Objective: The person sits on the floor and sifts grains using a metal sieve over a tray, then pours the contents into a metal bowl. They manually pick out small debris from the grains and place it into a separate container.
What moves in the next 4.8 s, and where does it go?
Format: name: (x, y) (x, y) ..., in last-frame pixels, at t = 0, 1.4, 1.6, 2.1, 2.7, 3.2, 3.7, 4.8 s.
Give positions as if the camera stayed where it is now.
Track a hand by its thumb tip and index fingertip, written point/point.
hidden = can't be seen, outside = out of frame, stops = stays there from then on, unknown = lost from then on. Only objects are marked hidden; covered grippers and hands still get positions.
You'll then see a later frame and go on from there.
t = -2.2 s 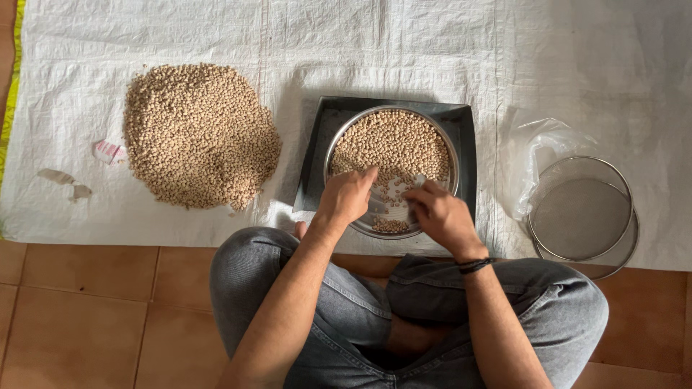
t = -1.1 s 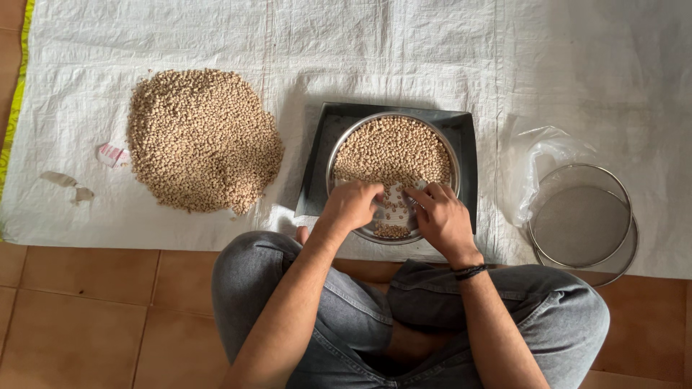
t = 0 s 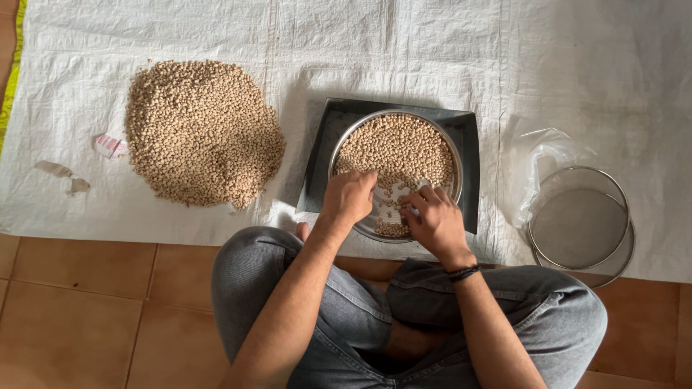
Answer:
left hand: (368, 188)/(369, 179) (393, 190)/(386, 208) (402, 189)/(399, 213) (358, 182)/(367, 164) (364, 183)/(365, 182) (366, 187)/(373, 178) (372, 187)/(371, 181) (354, 187)/(364, 170)
right hand: (403, 211)/(406, 203) (408, 210)/(410, 208) (408, 207)/(407, 201) (399, 199)/(391, 187) (414, 199)/(407, 189) (396, 199)/(393, 189) (389, 194)/(393, 193) (385, 199)/(385, 195)

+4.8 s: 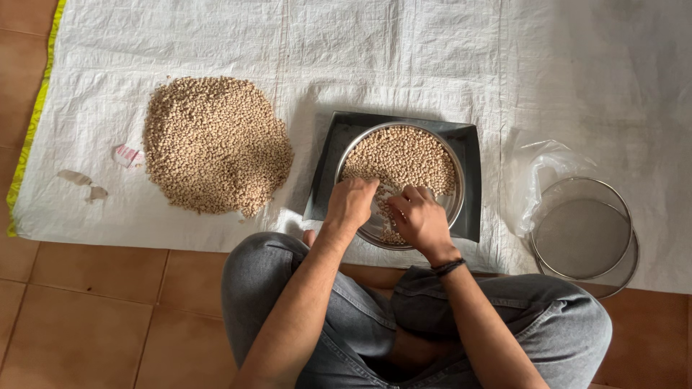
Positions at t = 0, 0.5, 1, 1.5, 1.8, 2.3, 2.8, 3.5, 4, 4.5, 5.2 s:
left hand: (363, 196)/(373, 179) (386, 195)/(383, 196) (391, 176)/(387, 209) (372, 188)/(373, 177) (367, 194)/(376, 178) (375, 202)/(378, 198) (376, 203)/(381, 200) (396, 186)/(389, 196) (399, 187)/(390, 200) (385, 189)/(379, 194) (391, 175)/(384, 183)
right hand: (393, 206)/(393, 203) (397, 206)/(401, 204) (412, 197)/(404, 190) (434, 200)/(429, 191) (428, 210)/(418, 203) (413, 214)/(400, 201) (406, 211)/(396, 203) (402, 211)/(403, 207) (397, 207)/(403, 206) (396, 206)/(392, 202) (398, 206)/(385, 203)

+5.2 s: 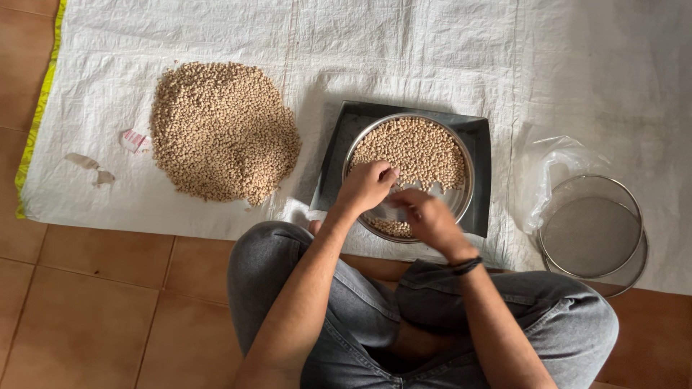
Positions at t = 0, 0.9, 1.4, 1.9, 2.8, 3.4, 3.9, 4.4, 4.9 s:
left hand: (395, 174)/(388, 182) (374, 194)/(374, 190) (391, 182)/(385, 197) (386, 176)/(388, 188) (356, 136)/(366, 160) (378, 179)/(388, 173) (377, 190)/(382, 171) (376, 156)/(381, 168) (370, 176)/(376, 167)
right hand: (402, 206)/(389, 202) (416, 203)/(409, 199) (392, 208)/(391, 203) (391, 216)/(375, 203) (407, 200)/(400, 191) (410, 196)/(407, 190) (414, 193)/(409, 188) (403, 194)/(402, 178) (422, 192)/(415, 184)

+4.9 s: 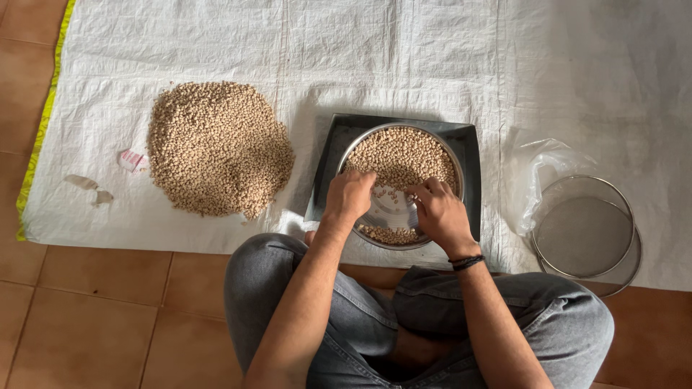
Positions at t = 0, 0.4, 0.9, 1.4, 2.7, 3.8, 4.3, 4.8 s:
left hand: (366, 184)/(371, 176) (373, 194)/(373, 194) (377, 205)/(380, 204) (377, 211)/(378, 208) (371, 147)/(374, 169) (378, 190)/(383, 184) (381, 189)/(385, 180) (384, 188)/(388, 181)
right hand: (416, 199)/(409, 192) (417, 200)/(413, 197) (415, 203)/(408, 200) (413, 214)/(407, 209) (416, 198)/(408, 192) (421, 201)/(415, 190) (423, 200)/(418, 186) (425, 198)/(420, 192)

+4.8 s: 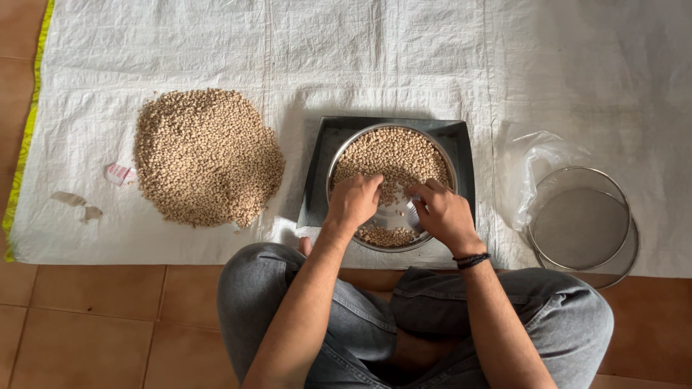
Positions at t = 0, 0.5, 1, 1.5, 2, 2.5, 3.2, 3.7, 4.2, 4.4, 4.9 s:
small bunch of grain debris: hidden hidden hidden hidden hidden hidden (407, 184) (428, 209) (559, 206) (598, 206) (584, 212)
left hand: (375, 190)/(378, 182) (376, 195)/(384, 179) (386, 177)/(384, 177) (386, 176)/(387, 184) (364, 189)/(367, 180) (388, 167)/(392, 178) (408, 184)/(414, 162) (448, 222)/(465, 219) (436, 194)/(447, 205) (417, 175)/(432, 180) (412, 176)/(427, 175)
right hand: (416, 199)/(410, 192) (421, 196)/(416, 189) (443, 189)/(440, 179) (435, 196)/(424, 189) (411, 194)/(414, 192) (418, 190)/(417, 188) (418, 180)/(405, 188) (441, 207)/(420, 210) (464, 220)/(451, 208) (574, 196)/(570, 200) (569, 202)/(564, 205)

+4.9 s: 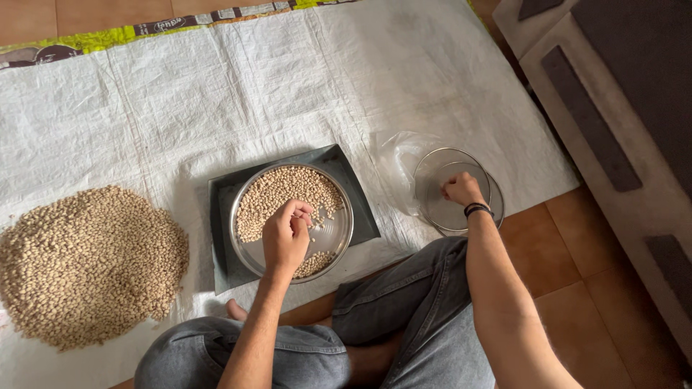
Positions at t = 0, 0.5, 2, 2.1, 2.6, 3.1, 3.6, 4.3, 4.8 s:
small bunch of grain debris: (446, 192) (442, 208) stops
left hand: (296, 217)/(308, 211) (289, 216)/(299, 211) (249, 248)/(250, 236) (251, 248)/(251, 234) (252, 246)/(251, 237) (259, 245)/(264, 243) (265, 252)/(272, 248) (265, 258)/(267, 250) (263, 261)/(270, 252)
right hand: (446, 187)/(444, 190) (462, 178)/(457, 172) (348, 227)/(342, 216) (348, 227)/(342, 216) (344, 228)/(337, 216) (351, 219)/(343, 209) (349, 216)/(344, 210) (319, 236)/(319, 233) (311, 246)/(315, 244)

